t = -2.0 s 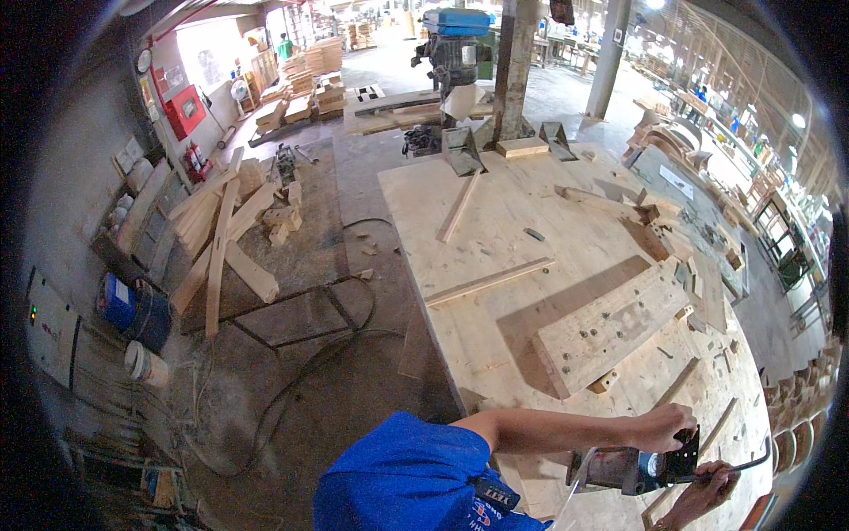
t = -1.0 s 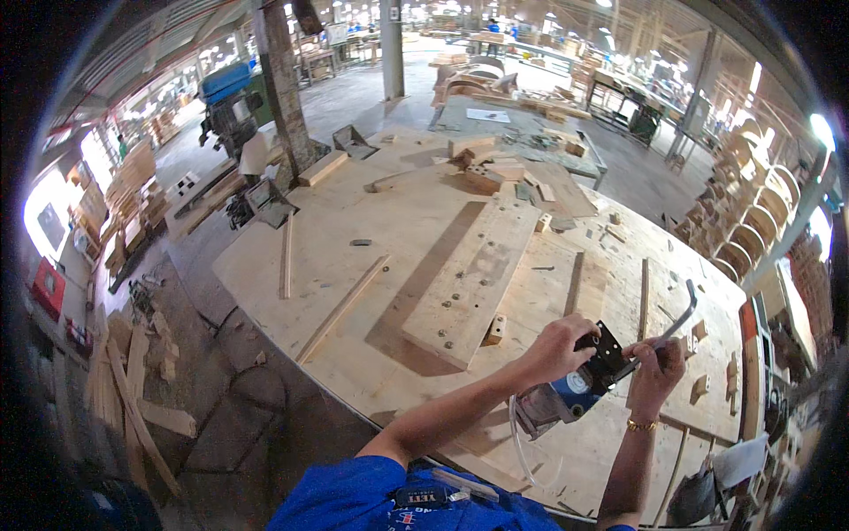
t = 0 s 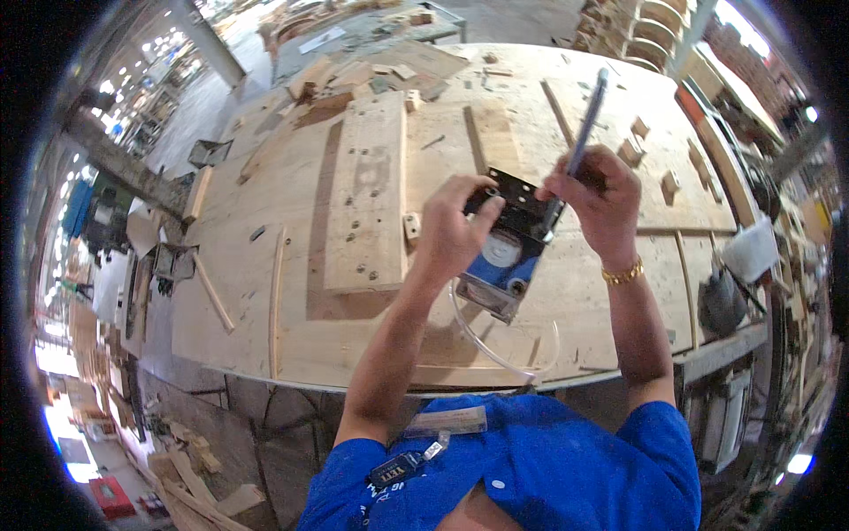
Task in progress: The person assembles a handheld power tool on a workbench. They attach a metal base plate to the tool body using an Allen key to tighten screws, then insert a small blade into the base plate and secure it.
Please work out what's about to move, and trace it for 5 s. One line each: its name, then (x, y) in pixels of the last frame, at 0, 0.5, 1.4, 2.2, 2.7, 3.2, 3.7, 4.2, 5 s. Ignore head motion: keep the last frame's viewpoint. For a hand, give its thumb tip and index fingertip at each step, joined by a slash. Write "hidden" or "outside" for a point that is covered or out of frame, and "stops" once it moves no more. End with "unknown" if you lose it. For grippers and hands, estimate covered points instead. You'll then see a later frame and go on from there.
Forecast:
left hand: (498, 200)/(490, 188) (497, 204)/(490, 189) (485, 219)/(482, 197) (488, 216)/(491, 200) (492, 206)/(495, 186) (495, 205)/(496, 185) (491, 202)/(493, 184) (492, 202)/(492, 182) (484, 188)/(483, 170)
right hand: (552, 178)/(552, 161) (557, 174)/(558, 168) (544, 191)/(545, 183) (545, 183)/(546, 175) (553, 170)/(561, 161) (564, 173)/(560, 157) (617, 163)/(593, 138) (630, 159)/(609, 149) (540, 204)/(551, 209)

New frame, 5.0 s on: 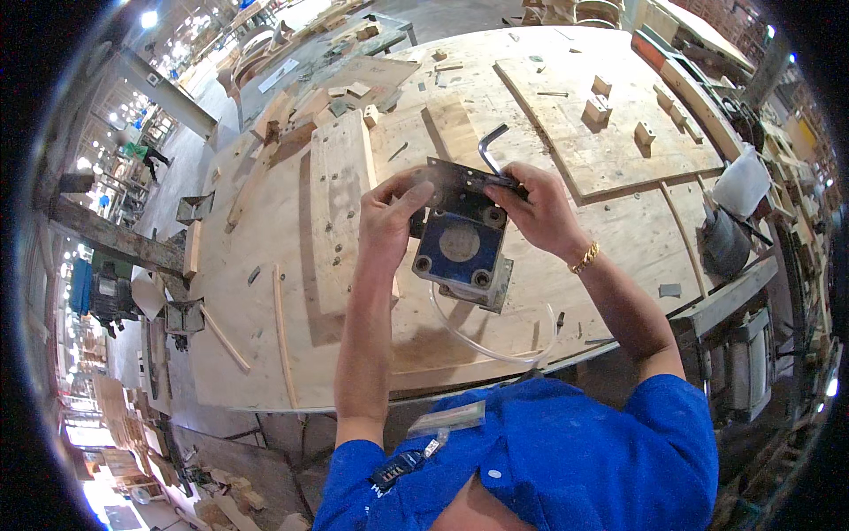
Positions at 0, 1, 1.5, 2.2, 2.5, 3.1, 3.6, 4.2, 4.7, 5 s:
left hand: (431, 188)/(430, 171) (446, 199)/(447, 180) (451, 207)/(442, 170) (490, 275)/(430, 219) (498, 267)/(432, 223) (458, 204)/(452, 181) (452, 215)/(451, 191) stops
right hand: (491, 189)/(504, 191) (501, 189)/(514, 193) (515, 194)/(532, 201) (541, 210)/(552, 213) (516, 197)/(530, 200) (515, 206)/(529, 206) (581, 139)/(568, 144) (462, 82)/(462, 94) (442, 123)/(444, 127) (430, 130)/(446, 121)

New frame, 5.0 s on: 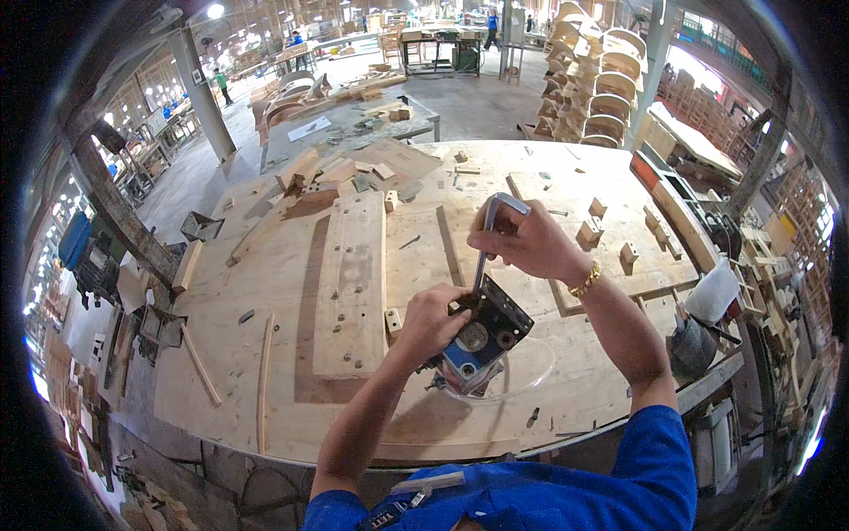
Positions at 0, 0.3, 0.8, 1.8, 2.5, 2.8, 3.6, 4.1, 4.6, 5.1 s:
right hand: (472, 241)/(483, 236) (475, 240)/(486, 232) (470, 253)/(489, 243) (468, 256)/(479, 242) (471, 257)/(483, 250) (464, 270)/(476, 262) (477, 264)/(479, 254) (465, 271)/(480, 263) (463, 274)/(487, 261) (468, 278)/(482, 269)

